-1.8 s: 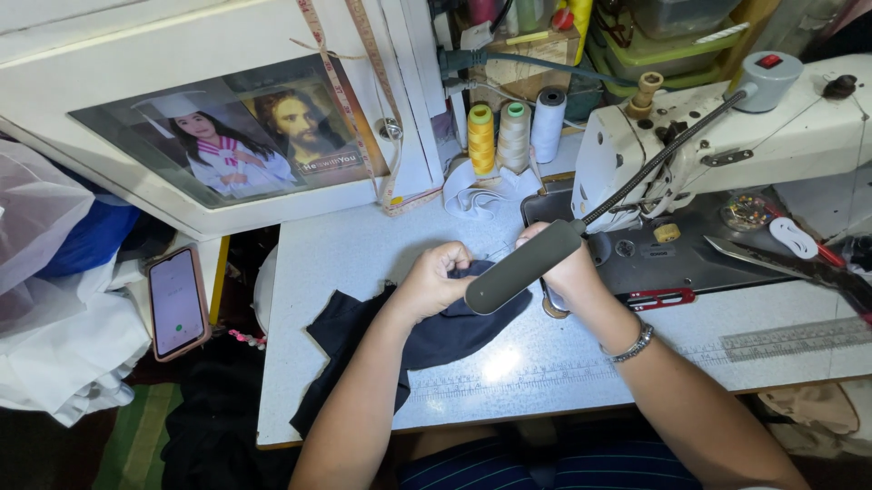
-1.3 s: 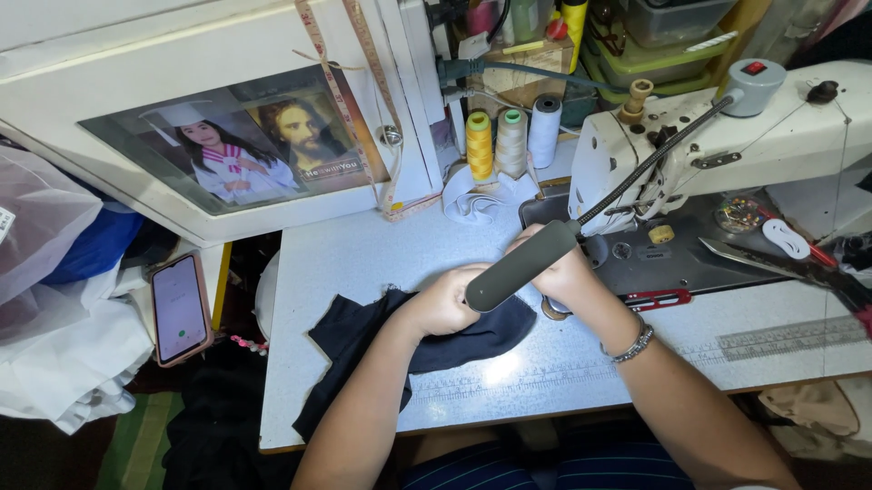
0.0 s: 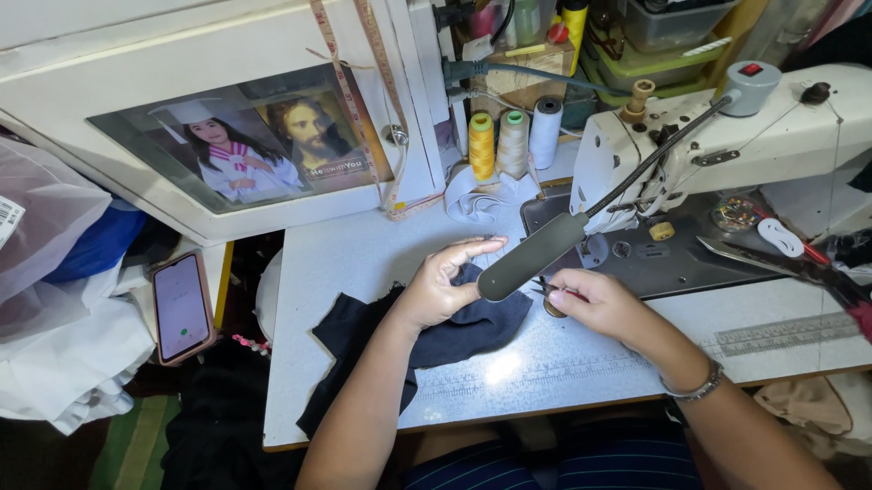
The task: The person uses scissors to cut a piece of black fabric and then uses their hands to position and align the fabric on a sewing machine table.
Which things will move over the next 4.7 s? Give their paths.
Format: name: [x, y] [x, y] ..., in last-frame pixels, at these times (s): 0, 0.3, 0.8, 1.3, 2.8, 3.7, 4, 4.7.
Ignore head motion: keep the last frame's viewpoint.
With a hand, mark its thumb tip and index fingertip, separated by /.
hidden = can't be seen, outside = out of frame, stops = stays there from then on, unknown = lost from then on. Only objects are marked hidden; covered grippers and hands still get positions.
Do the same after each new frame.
small red thread snips: [556, 290] [547, 289] [545, 261] [550, 264] [551, 293] [544, 294] [541, 293] [535, 291]
left hand: [499, 289]/[501, 244] [499, 293]/[503, 244] [491, 299]/[506, 248] [493, 311]/[513, 273] [496, 317]/[521, 274] [498, 315]/[521, 264] [499, 315]/[519, 260] [497, 305]/[514, 247]
right hand: [553, 296]/[546, 298] [514, 299]/[504, 280] [520, 257]/[518, 245] [517, 257]/[514, 247] [538, 302]/[541, 300] [519, 305]/[517, 301] [514, 303]/[513, 301] [514, 297]/[510, 297]

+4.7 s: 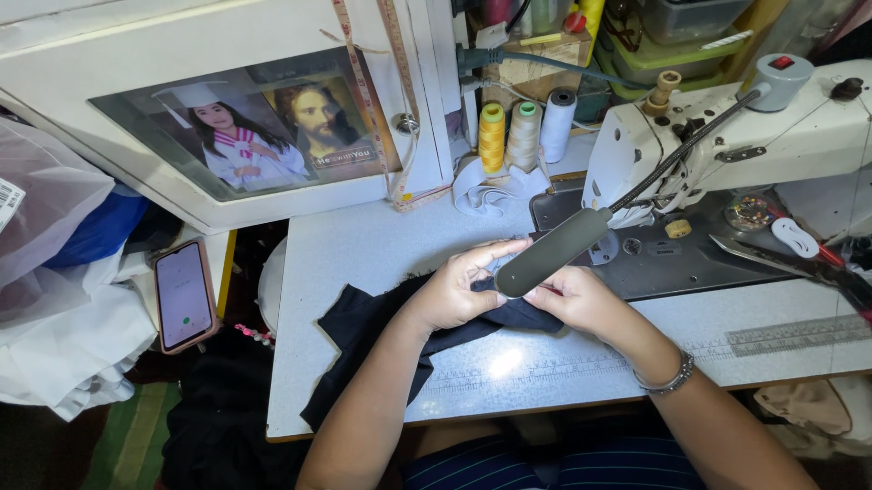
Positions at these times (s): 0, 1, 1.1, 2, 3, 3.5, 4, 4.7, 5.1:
black fabric piece: [435, 340] [436, 340] [436, 340] [441, 337] [460, 333] [457, 333] [450, 328] [442, 319] [439, 315]
left hand: [509, 300]/[528, 242] [509, 307]/[528, 242] [508, 307]/[528, 238] [517, 324]/[529, 255] [521, 317]/[534, 274] [521, 303]/[532, 262] [511, 297]/[517, 238] [481, 244]/[466, 202] [461, 226]/[444, 200]
right hand: [524, 292]/[520, 292] [513, 279]/[515, 281] [521, 275]/[522, 283] [545, 263]/[543, 262] outside outside unknown

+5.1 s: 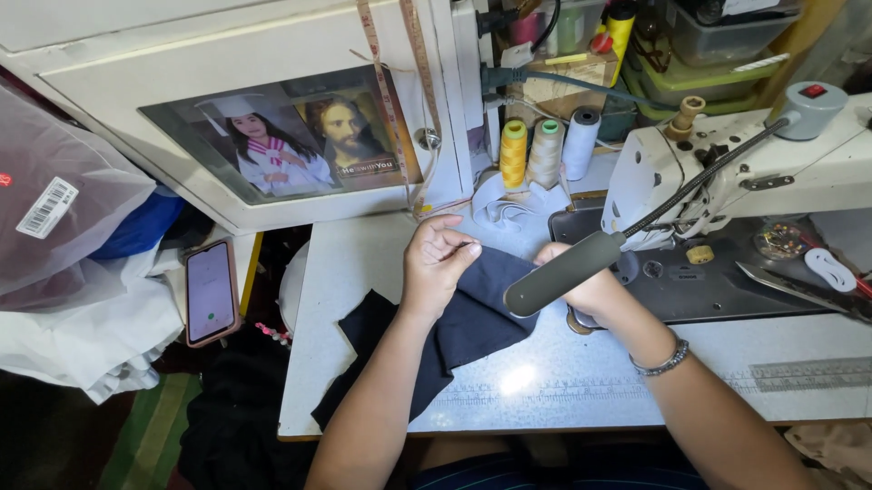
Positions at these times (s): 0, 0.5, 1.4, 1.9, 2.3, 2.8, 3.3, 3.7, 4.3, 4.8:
left hand: [476, 245]/[460, 219] [484, 253]/[471, 231] [485, 265]/[500, 261] [466, 252]/[476, 266] [480, 249]/[501, 247] [499, 257]/[504, 243] [505, 285]/[507, 253] [512, 283]/[509, 246] [515, 312]/[521, 258] [513, 283]/[505, 241]
right hand: [529, 272]/[538, 278] [533, 269]/[540, 265] [538, 274]/[534, 270] [534, 263]/[539, 258] [534, 267]/[524, 271] [528, 259]/[534, 234] [532, 256]/[539, 235] [525, 259]/[529, 236] [527, 258]/[534, 236] [521, 267]/[524, 239]

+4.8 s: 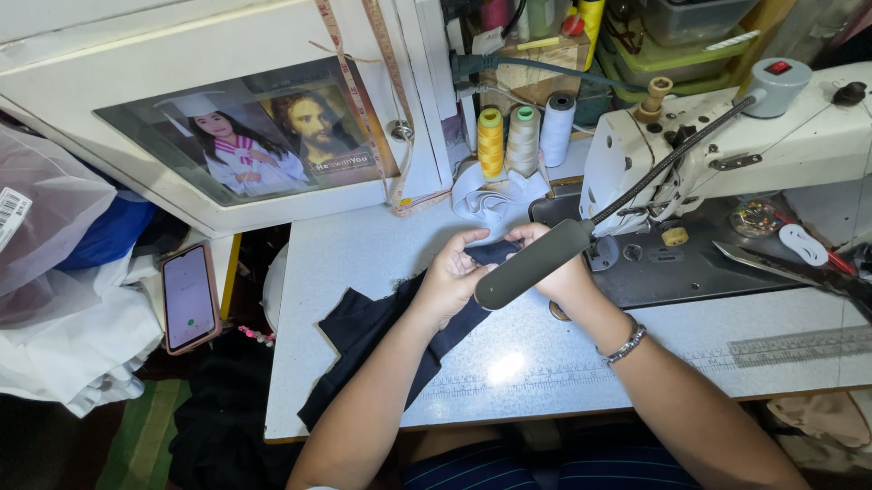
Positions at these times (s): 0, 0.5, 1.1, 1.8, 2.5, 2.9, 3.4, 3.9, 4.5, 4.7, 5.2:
left hand: [497, 272]/[488, 231] [502, 293]/[496, 242] [493, 275]/[490, 239] [496, 277]/[486, 230] [499, 284]/[490, 243] [501, 281]/[498, 247] [487, 270]/[492, 244] [494, 269]/[495, 242] [498, 274]/[496, 245] [497, 274]/[494, 243] [490, 278]/[484, 233]
right hand: [505, 256]/[507, 228] [514, 246]/[522, 224] [510, 258]/[511, 237] [509, 260]/[511, 241] [512, 256]/[515, 239] [510, 250]/[513, 238] [522, 258]/[515, 255] [526, 261]/[531, 292] [514, 261]/[519, 284] [515, 261]/[519, 281] [509, 256]/[513, 271]

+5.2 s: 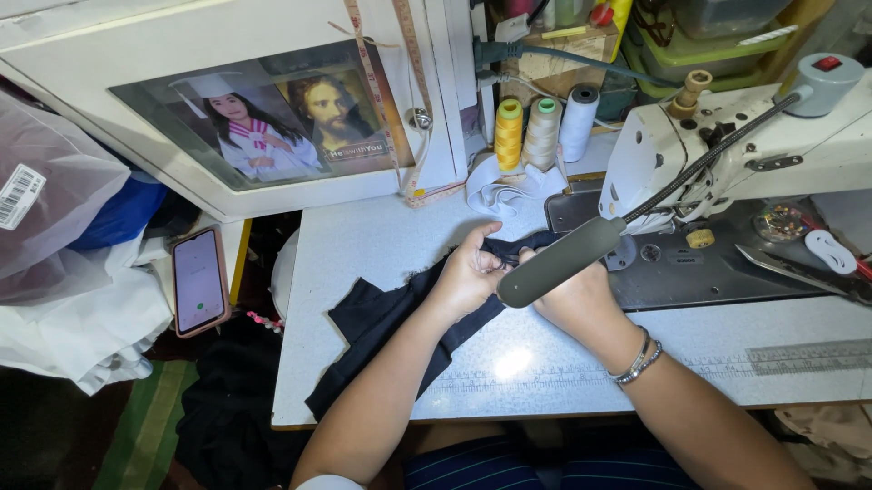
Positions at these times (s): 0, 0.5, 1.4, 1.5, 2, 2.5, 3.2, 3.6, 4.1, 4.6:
left hand: [502, 273]/[498, 228] [509, 276]/[493, 224] [519, 286]/[506, 226] [514, 280]/[506, 226] [492, 250]/[495, 228] [488, 261]/[499, 245] [507, 256]/[508, 253] [512, 262]/[519, 258] [495, 247]/[501, 248] [490, 242]/[490, 247]
right hand: [525, 252]/[528, 267] [514, 254]/[516, 263] [528, 270]/[526, 258] [524, 269]/[524, 259] [621, 285]/[619, 289] outside outside [562, 279]/[546, 252] [534, 257]/[536, 250] [552, 248]/[543, 226]

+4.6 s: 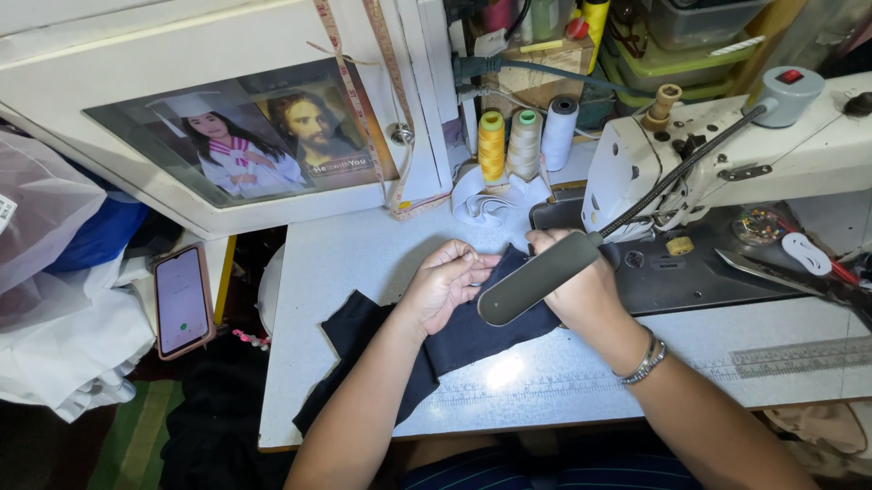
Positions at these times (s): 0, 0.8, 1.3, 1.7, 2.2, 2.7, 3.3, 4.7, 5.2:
black fabric piece: [441, 346] [443, 350] [449, 348] [457, 345] [461, 349] [447, 351] [442, 349] [438, 339] [438, 343]
small red thread snips: hidden hidden hidden outside hidden hidden [596, 305] [502, 278] [498, 275]
left hand: [474, 254]/[474, 259] [490, 267]/[489, 271] [494, 288]/[500, 276] [507, 298]/[514, 278] [510, 317]/[518, 284] [458, 272]/[469, 255] [469, 311]/[479, 299] [462, 260]/[469, 269] [470, 262]/[471, 268]
right hand: [536, 259]/[526, 237] [523, 290]/[518, 261] [532, 290]/[528, 290] outside outside outside [585, 316]/[576, 307] [501, 288]/[509, 293] [489, 281]/[504, 285]

